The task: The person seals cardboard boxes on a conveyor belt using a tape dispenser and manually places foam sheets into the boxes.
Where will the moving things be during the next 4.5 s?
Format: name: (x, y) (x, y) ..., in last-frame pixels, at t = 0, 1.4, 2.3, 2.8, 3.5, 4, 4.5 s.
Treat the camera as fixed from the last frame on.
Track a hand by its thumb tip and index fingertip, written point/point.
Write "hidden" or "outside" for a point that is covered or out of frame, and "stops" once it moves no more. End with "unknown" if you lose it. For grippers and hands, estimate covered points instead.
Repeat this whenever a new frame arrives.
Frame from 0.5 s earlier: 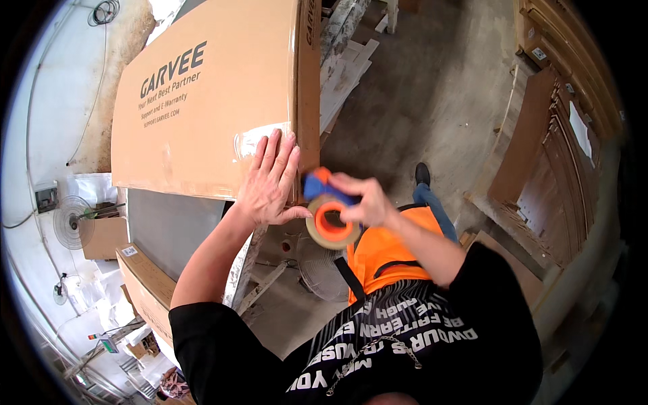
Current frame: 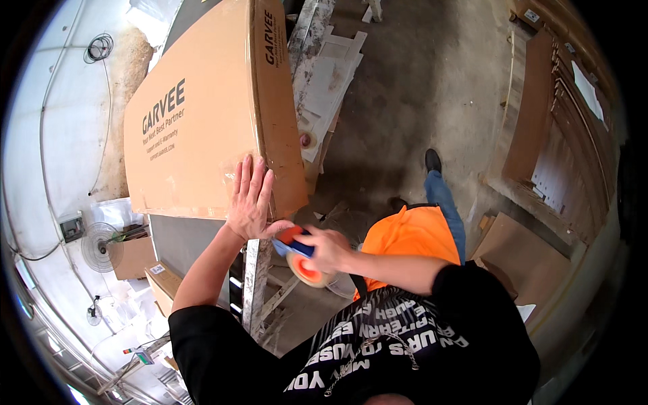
large sealed GARVEE cardboard box: (208, 124) (208, 124) (208, 124) (208, 124) (199, 131) (200, 137) (184, 123)
blue and orange tape dispenser: (306, 258) (410, 117) (276, 26) (320, 67) (264, 33) (233, 37) (188, 29)
left hand: (293, 225)/(269, 169) (271, 105)/(233, 87) (289, 15)/(241, 11) (271, 30)/(259, 24) (240, 227)/(224, 262) (289, 227)/(300, 223) (257, 52)/(255, 60)
right hand: (306, 262)/(296, 239) (413, 114)/(398, 91) (266, 3)/(248, 22) (322, 37)/(314, 42) (263, 23)/(251, 14) (226, 23)/(219, 20) (184, 22)/(179, 26)

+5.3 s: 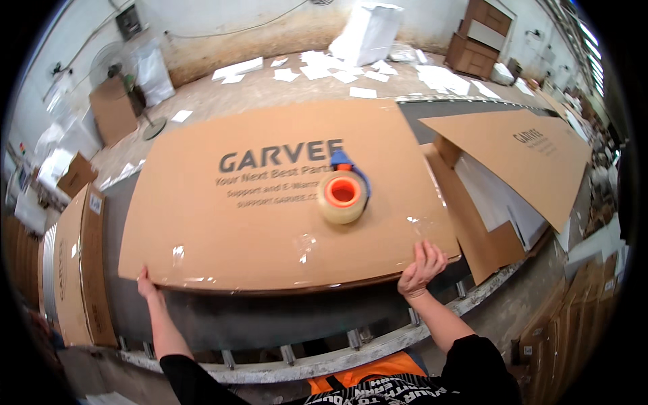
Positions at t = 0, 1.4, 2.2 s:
large sealed GARVEE cardboard box: (289, 197) (262, 257) (284, 310)
left hand: (142, 265)/(147, 262) (145, 245)/(140, 248) (142, 325)/(148, 329)
right hand: (411, 264)/(421, 244) (340, 287)/(348, 256) (383, 314)/(391, 286)

